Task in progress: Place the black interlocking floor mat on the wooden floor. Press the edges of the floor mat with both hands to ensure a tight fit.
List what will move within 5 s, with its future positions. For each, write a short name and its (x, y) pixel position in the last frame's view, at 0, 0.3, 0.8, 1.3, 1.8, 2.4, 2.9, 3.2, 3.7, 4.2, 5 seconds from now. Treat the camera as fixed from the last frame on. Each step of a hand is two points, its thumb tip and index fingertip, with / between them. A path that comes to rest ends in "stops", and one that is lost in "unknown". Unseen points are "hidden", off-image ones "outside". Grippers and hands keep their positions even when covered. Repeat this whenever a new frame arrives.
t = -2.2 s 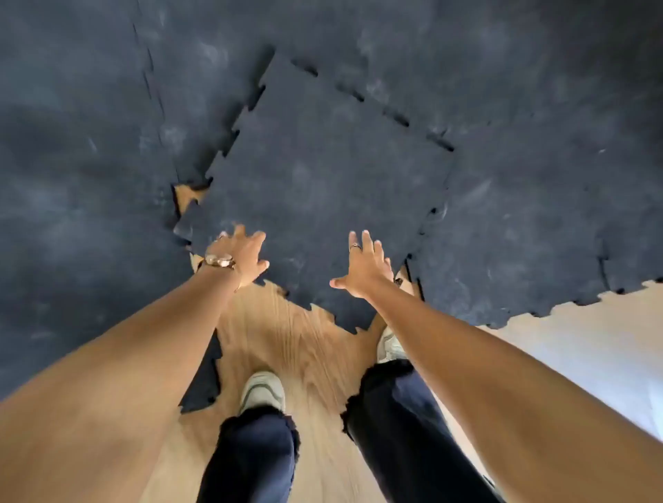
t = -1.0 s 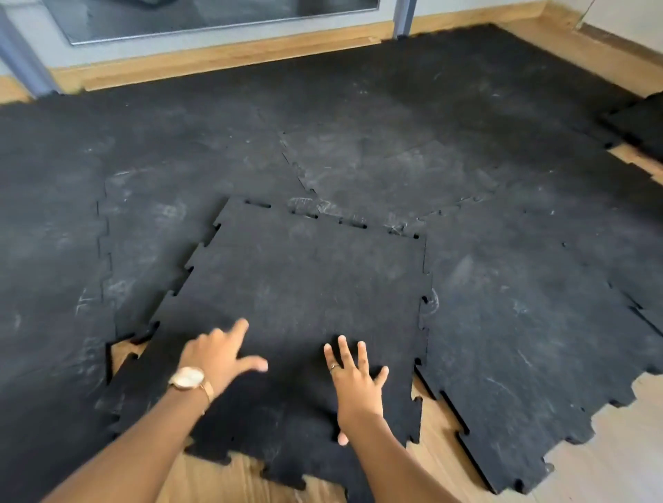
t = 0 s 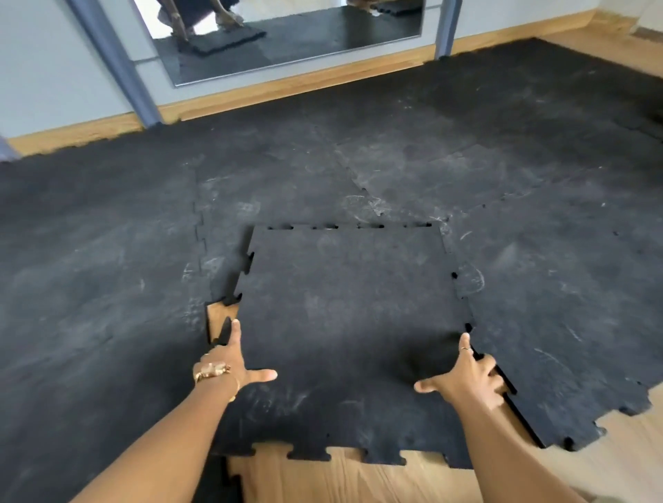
black interlocking floor mat tile: (348, 324) (353, 345) (352, 365) (342, 364) (339, 380) (345, 370) (344, 369) (334, 379) (341, 377) (347, 354) (344, 348)
left hand: (277, 373)/(232, 317) (287, 426)/(227, 377) (308, 473)/(233, 426) (287, 472)/(216, 409) outside/(212, 452) (292, 493)/(221, 437) (295, 491)/(222, 439) (320, 432)/(287, 417) (407, 376)/(429, 294) (423, 380)/(468, 316) (425, 381)/(465, 317)
right hand: (414, 385)/(470, 333) (438, 337)/(497, 331) (453, 326)/(476, 325) (445, 348)/(469, 345) (441, 353)/(462, 352) (459, 347)/(470, 338) (456, 354)/(473, 344) (413, 376)/(477, 345) (418, 413)/(499, 366) (423, 425)/(502, 371) (425, 433)/(505, 383)

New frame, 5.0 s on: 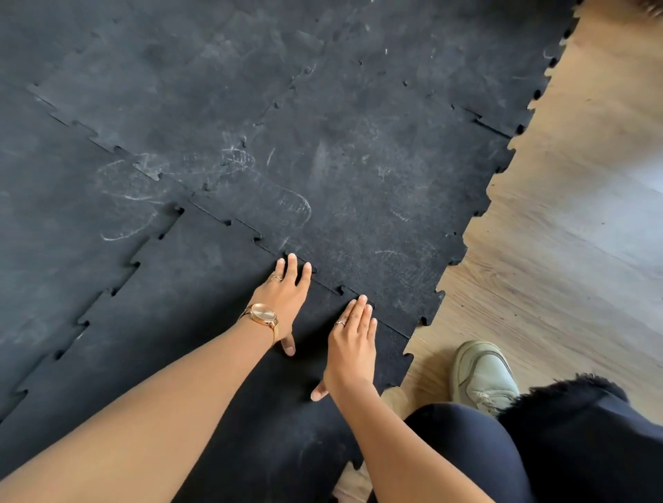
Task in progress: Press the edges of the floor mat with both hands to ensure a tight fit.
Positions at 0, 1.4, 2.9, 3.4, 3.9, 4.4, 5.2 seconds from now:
black interlocking floor mat tile: (192, 384) (196, 405) (185, 400) (169, 392) (144, 386) (157, 388) (192, 394)
left hand: (295, 350)/(305, 259) (213, 322)/(146, 291) (184, 328)/(127, 321) stops
right hand: (317, 394)/(363, 302) (278, 327)/(335, 279) (138, 235)/(140, 184) (92, 198)/(97, 150) (20, 130)/(26, 62) (38, 170)/(58, 113) (84, 254)/(91, 211)

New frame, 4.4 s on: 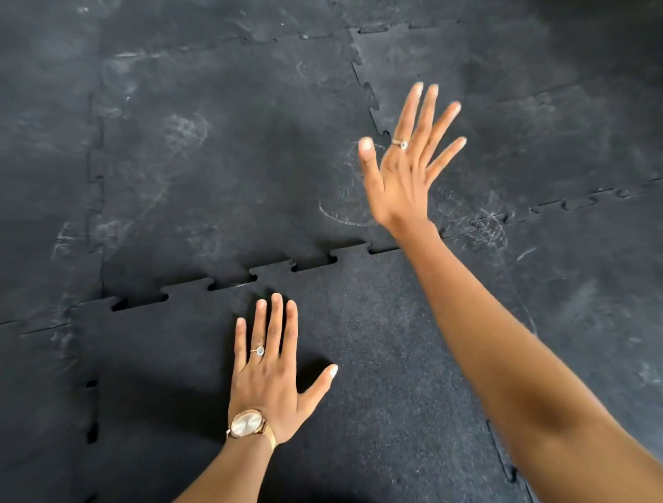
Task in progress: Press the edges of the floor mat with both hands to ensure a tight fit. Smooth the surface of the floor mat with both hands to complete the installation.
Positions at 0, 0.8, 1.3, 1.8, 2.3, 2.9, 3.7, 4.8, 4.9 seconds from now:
black interlocking floor mat tile: (285, 430) (289, 441) (299, 444) (289, 429) (303, 431) (300, 423) (304, 427) (292, 429) (293, 433)
left hand: (329, 366)/(286, 308) (330, 365)/(288, 306) (320, 359)/(289, 308) (346, 211)/(308, 170) (295, 187)/(272, 145) (281, 201)/(282, 197) (227, 238)/(207, 221) (217, 313)/(183, 262) (214, 315)/(185, 262)
right hand: (368, 133)/(422, 91) (304, 215)/(338, 180) (362, 361)/(404, 337) (353, 354)/(406, 334) (353, 352)/(406, 332) (260, 382)/(310, 351) (259, 383)/(309, 353) (240, 391)/(283, 362) (227, 385)/(272, 358)

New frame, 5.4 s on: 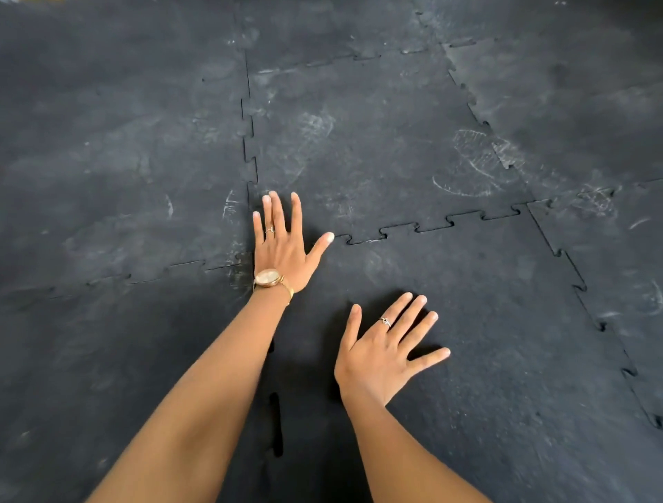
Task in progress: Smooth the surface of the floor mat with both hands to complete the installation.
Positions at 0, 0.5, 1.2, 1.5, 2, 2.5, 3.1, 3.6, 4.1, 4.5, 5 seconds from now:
black interlocking floor mat tile: (440, 368) (442, 364) (447, 365) (450, 365) (455, 376) (457, 372) (461, 381) (458, 388) (457, 390) (447, 389) (450, 390)
left hand: (326, 232)/(291, 197) (299, 232)/(269, 198) (312, 261)/(287, 222) (303, 272)/(280, 227) (307, 295)/(277, 256) (329, 320)/(309, 273) (332, 355)/(298, 307) (344, 405)/(315, 356) (347, 438)/(318, 381) (365, 483)/(327, 417) outside/(323, 478)
right hand: (360, 310)/(410, 300) (360, 310)/(411, 300) (368, 314)/(410, 301) (369, 315)/(406, 298) (375, 338)/(400, 307) (381, 335)/(400, 306) stops

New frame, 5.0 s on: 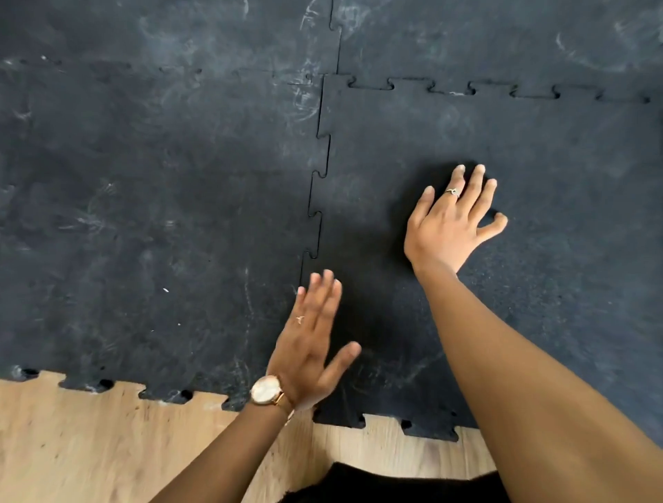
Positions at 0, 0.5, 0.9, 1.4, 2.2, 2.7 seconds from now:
black interlocking floor mat tile: (489, 244) (484, 234) (486, 243) (480, 241) (474, 245) (488, 230)
left hand: (367, 341)/(347, 281) (365, 294)/(344, 254) (352, 254)/(327, 215) (357, 256)/(329, 212) stops
right hand: (436, 191)/(466, 172) (437, 191)/(468, 170) (437, 190)/(467, 171) (438, 191)/(467, 173) (405, 256)/(434, 226) (403, 255)/(433, 222)

